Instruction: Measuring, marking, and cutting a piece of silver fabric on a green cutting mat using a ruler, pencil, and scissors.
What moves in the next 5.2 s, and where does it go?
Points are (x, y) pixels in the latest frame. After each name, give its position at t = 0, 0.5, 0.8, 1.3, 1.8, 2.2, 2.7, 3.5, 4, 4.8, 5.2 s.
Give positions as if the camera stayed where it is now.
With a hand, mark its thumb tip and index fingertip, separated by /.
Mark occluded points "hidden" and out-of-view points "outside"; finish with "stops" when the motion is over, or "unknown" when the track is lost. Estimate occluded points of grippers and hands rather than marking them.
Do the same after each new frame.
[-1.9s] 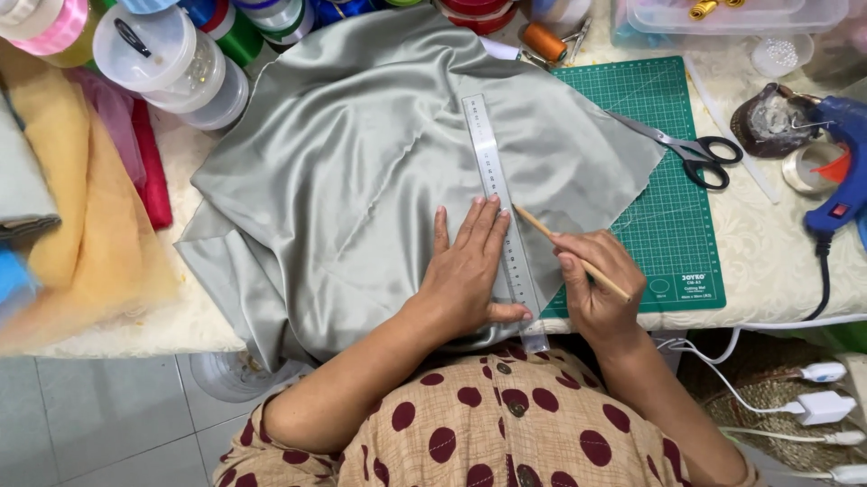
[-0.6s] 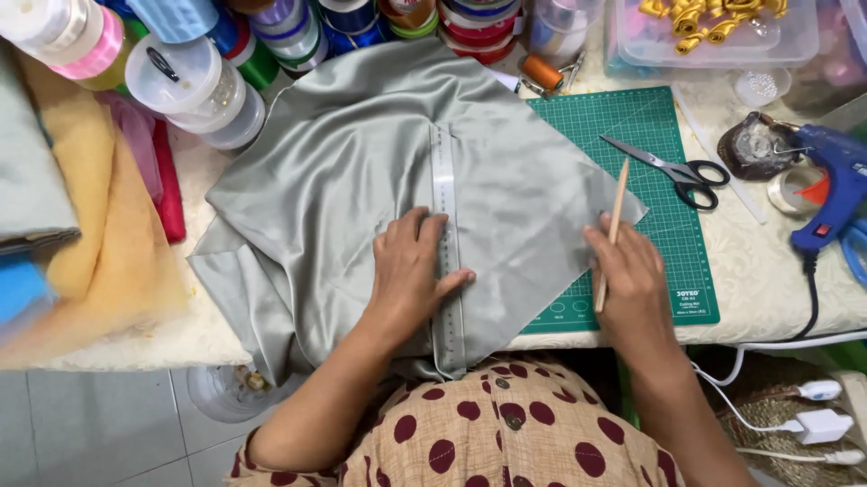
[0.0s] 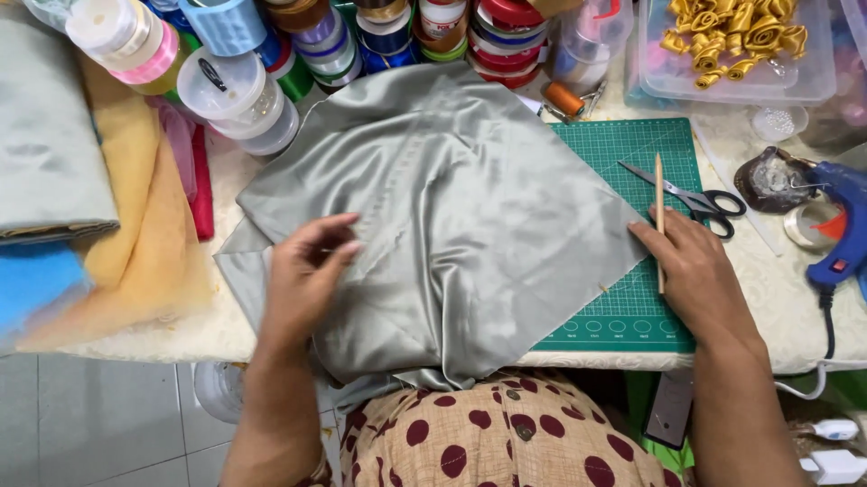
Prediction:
silver satin fabric: (420, 223) (427, 218) (427, 218) (422, 218) (407, 219) (402, 218) (401, 216) (392, 202) (397, 198) (407, 191) (403, 192)
clear plastic ruler: (406, 187) (350, 124) (570, 105) (692, 170) stops
wooden pencil: (660, 221) (655, 240) (597, 245) (760, 193) (689, 137) stops
black-handled scissors: (691, 199) (691, 199) (691, 199) (691, 199) (682, 188) (659, 227) (664, 247) (676, 303) (672, 326) (593, 324) (588, 323)
left hand: (357, 247)/(356, 217) (349, 264)/(333, 236) (549, 238)/(529, 194) (405, 236)/(377, 187) (411, 248)/(399, 195) (501, 353)/(513, 286) (573, 387)/(583, 300) (582, 233)/(598, 216) (601, 224)/(629, 216) (633, 221)/(626, 216) (638, 219)/(626, 214)
right hand: (671, 254)/(635, 225) (617, 269)/(619, 233) (557, 246)/(567, 218) (703, 222)/(723, 189) (713, 202)/(691, 174) (659, 259)/(663, 236) (680, 284)/(692, 278) (688, 347)/(709, 332) (678, 370)/(681, 360) (589, 360)/(568, 369) (584, 355)/(566, 363)

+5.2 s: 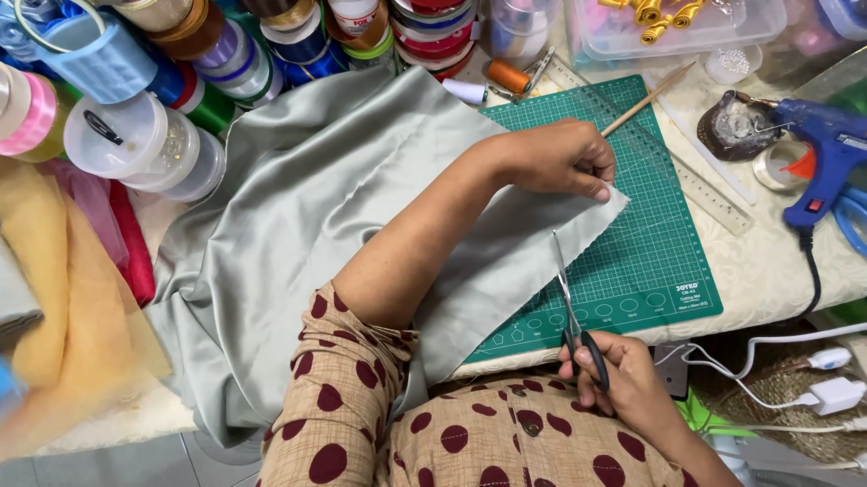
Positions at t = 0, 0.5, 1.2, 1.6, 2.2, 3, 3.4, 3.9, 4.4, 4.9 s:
silver satin fabric: (352, 216) (348, 217) (348, 216) (349, 216) (350, 214) (350, 220) (350, 220) (349, 223) (327, 228) (323, 226)
black-handled scissors: (573, 322) (573, 318) (577, 315) (578, 315) (579, 308) (569, 288) (568, 285) (565, 286) (567, 289) (568, 295)
left hand: (607, 198)/(593, 195) (606, 195)/(593, 194) (607, 191)/(592, 188) (607, 189)/(595, 188) (611, 189)/(598, 188) (613, 191)/(600, 189) (614, 191)/(600, 189) (614, 174)/(597, 184) (548, 168)/(539, 157) (535, 159)/(520, 158)
right hand: (576, 348)/(559, 358) (574, 347)/(560, 357) (578, 346)/(567, 354) (578, 344)/(570, 355) (578, 339)/(567, 350) (567, 316)/(557, 330) (564, 313)/(555, 327) (561, 315)/(552, 329) (565, 322)/(555, 333) (574, 329)/(559, 337)

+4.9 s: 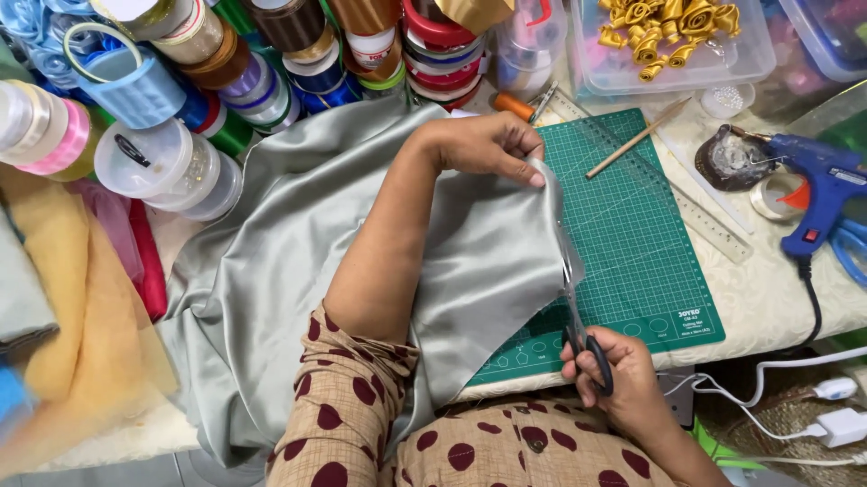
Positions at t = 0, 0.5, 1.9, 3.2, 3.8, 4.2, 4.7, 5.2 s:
black-handled scissors: (573, 318) (572, 316) (565, 298) (569, 285) (568, 280) stops
left hand: (541, 187)/(526, 184) (542, 180)/(549, 176) (550, 181)/(557, 179) (554, 187)/(558, 188) (554, 188)/(561, 188) (555, 189)/(561, 191) (561, 194)/(568, 192) (560, 197)/(567, 193)
right hand: (578, 352)/(564, 360) (575, 350)/(563, 360) (564, 331)/(551, 336) (567, 317)/(554, 325) (562, 310)/(553, 322) (567, 311)/(555, 321) (567, 304)/(557, 314) (561, 302)/(557, 315)

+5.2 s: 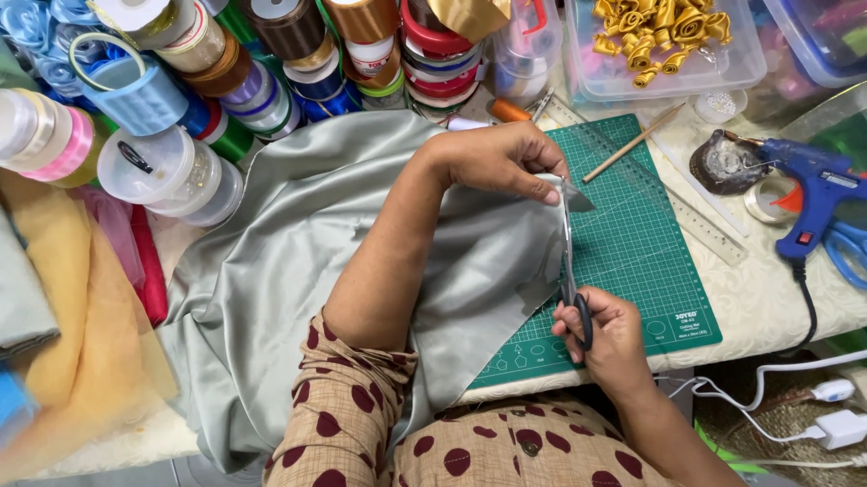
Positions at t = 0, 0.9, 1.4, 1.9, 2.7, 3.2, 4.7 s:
silver satin fabric: (336, 250) (419, 264) (417, 259) (418, 259) (409, 253) (407, 257) (293, 233)
black-handled scissors: (569, 277) (579, 277) (582, 271) (586, 269) (586, 351) (560, 328) (597, 9)
left hand: (559, 202)/(567, 198) (481, 202)/(484, 182) (487, 178)/(501, 168) (496, 184)/(499, 176) (493, 99)/(517, 90) (497, 97)/(501, 98) (368, 147)/(382, 117)
right hand: (561, 305)/(558, 318) (570, 308)/(567, 320) (573, 298)/(568, 311) (576, 295)/(571, 308) (606, 394)/(569, 386) (587, 372)/(532, 345) (489, 64)/(522, 27)

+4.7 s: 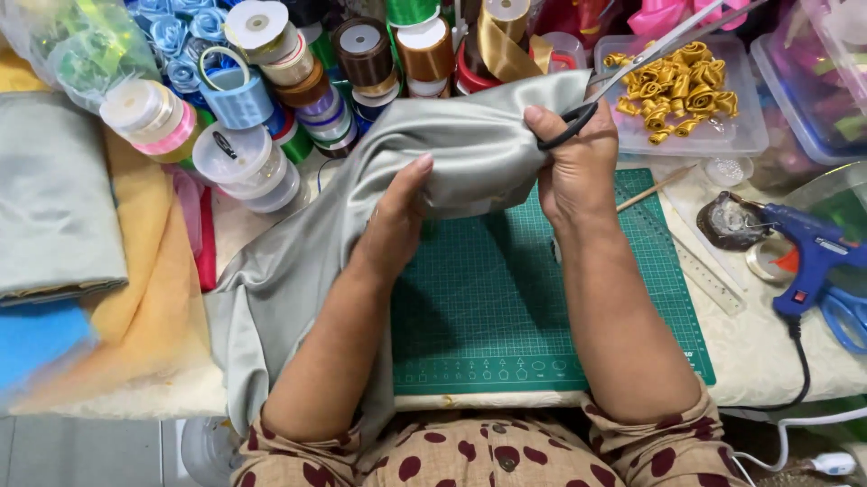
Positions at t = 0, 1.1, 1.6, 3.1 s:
silver satin fabric: (345, 223) (345, 237) (350, 235) (354, 240)
black-handled scissors: (616, 78) (492, 273) (498, 273) (506, 267)
left hand: (419, 162)/(432, 141) (460, 190)/(480, 181) (477, 210)/(499, 192) (492, 225)/(534, 241)
right hand: (526, 110)/(556, 86) (480, 304)/(474, 296) (477, 299)/(474, 296) (486, 294)/(490, 304)

